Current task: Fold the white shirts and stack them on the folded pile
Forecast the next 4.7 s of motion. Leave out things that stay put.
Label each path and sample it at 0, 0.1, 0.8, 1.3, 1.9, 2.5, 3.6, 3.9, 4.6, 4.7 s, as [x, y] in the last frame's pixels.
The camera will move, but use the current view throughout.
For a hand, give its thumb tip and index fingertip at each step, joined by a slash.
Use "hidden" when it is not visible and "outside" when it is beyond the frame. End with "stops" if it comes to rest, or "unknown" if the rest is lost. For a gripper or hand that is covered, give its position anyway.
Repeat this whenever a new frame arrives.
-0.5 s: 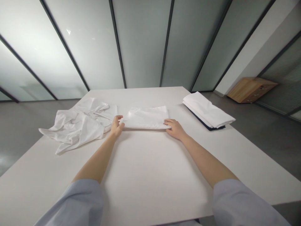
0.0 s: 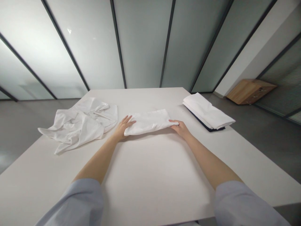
folded white shirt: [149, 122] [149, 122] [149, 122] [149, 124] [148, 125] [149, 125] [152, 127] [161, 125] [202, 116] [207, 108]
left hand: [132, 134]/[135, 122] [132, 132]/[135, 127] [134, 128]/[133, 125] [128, 121]/[126, 122] [140, 128]/[139, 121] [141, 132]/[137, 120] [122, 118]/[121, 116] [123, 118]/[122, 116] [125, 120]/[122, 117] [125, 120]/[122, 117]
right hand: [170, 126]/[168, 122] [169, 129]/[166, 123] [168, 126]/[166, 124] [167, 122]/[168, 116] [167, 124]/[162, 120] [164, 124]/[164, 121] [155, 128]/[156, 125] [165, 125]/[166, 124] [202, 110]/[209, 111] [208, 101]/[216, 103]

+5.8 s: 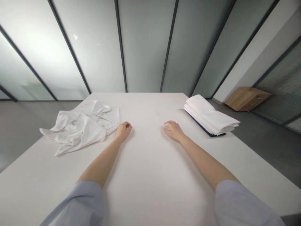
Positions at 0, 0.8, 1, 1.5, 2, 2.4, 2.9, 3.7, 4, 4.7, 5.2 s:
white long-sleeved shirt: [82, 126] [94, 123] [120, 117] [150, 124] [150, 127] [149, 136] [149, 137] [147, 138] [146, 138] [149, 138] [150, 142]
left hand: [130, 127]/[130, 126] [124, 129]/[124, 124] [139, 135]/[140, 130] [129, 126]/[127, 123] [136, 133]/[132, 125] [134, 132]/[130, 125] [145, 134]/[141, 124] [102, 110]/[108, 108] [83, 120]/[83, 117] [135, 129]/[132, 123] [136, 131]/[133, 126]
right hand: [165, 128]/[164, 124] [162, 131]/[160, 128] [163, 128]/[161, 126] [159, 134]/[158, 132] [160, 133]/[162, 126] [163, 136]/[164, 133] [163, 123]/[162, 124] [152, 127]/[150, 126] unknown

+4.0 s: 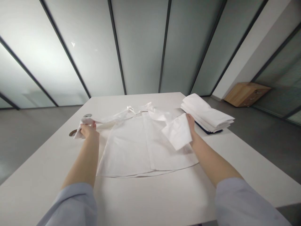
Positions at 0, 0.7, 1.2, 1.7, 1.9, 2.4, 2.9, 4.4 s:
white long-sleeved shirt: [146, 139] [148, 140] [149, 143] [149, 147] [148, 156] [150, 158] [148, 161] [148, 151]
left hand: [83, 124]/[83, 122] [134, 131]/[131, 125] [135, 133]/[132, 128] [136, 134]/[130, 126] [134, 131]/[128, 126] [131, 129]/[124, 125] [135, 122]/[134, 119] [129, 129]/[123, 124]

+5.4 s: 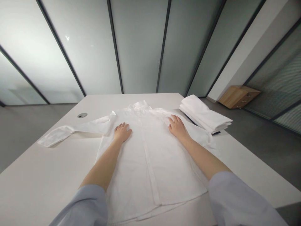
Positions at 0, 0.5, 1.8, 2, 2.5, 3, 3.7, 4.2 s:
left hand: [130, 130]/[129, 125] [130, 130]/[129, 125] [139, 128]/[140, 130] [146, 132]/[147, 130] [135, 131]/[135, 129] [137, 128]/[141, 126] [132, 141]/[135, 137] [121, 156]/[126, 150]
right hand: [171, 125]/[167, 118] [194, 122]/[193, 121] [160, 126]/[157, 125] [153, 132]/[149, 133] [159, 131]/[159, 126] [156, 121]/[153, 124] [170, 125]/[172, 119] [170, 126]/[169, 122]

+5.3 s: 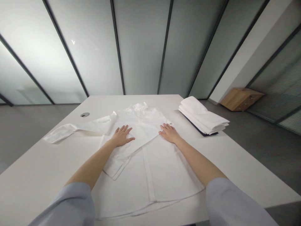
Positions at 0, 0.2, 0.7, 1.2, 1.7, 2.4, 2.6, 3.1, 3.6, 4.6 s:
left hand: [134, 139]/[132, 129] [136, 130]/[133, 129] [137, 132]/[132, 127] [133, 132]/[132, 127] [133, 132]/[131, 127] [133, 131]/[131, 127] [126, 126]/[125, 123] [112, 128]/[108, 125] [98, 130]/[93, 126] [137, 135]/[138, 134]

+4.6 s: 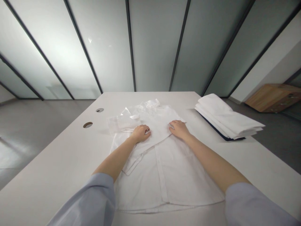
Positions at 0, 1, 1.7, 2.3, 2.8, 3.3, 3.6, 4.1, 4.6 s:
left hand: [149, 133]/[149, 132] [148, 128]/[149, 128] [141, 131]/[146, 130] [140, 130]/[143, 123] [135, 128]/[140, 120] [128, 129]/[132, 124] [123, 127]/[128, 123] [138, 128]/[135, 122] [143, 131]/[137, 122]
right hand: [170, 127]/[168, 124] [167, 117]/[167, 118] [176, 119]/[177, 117] [196, 131]/[196, 131] [183, 137]/[182, 134] [188, 143]/[190, 143] [186, 139]/[186, 139] [176, 137]/[175, 130] [173, 139]/[176, 128]

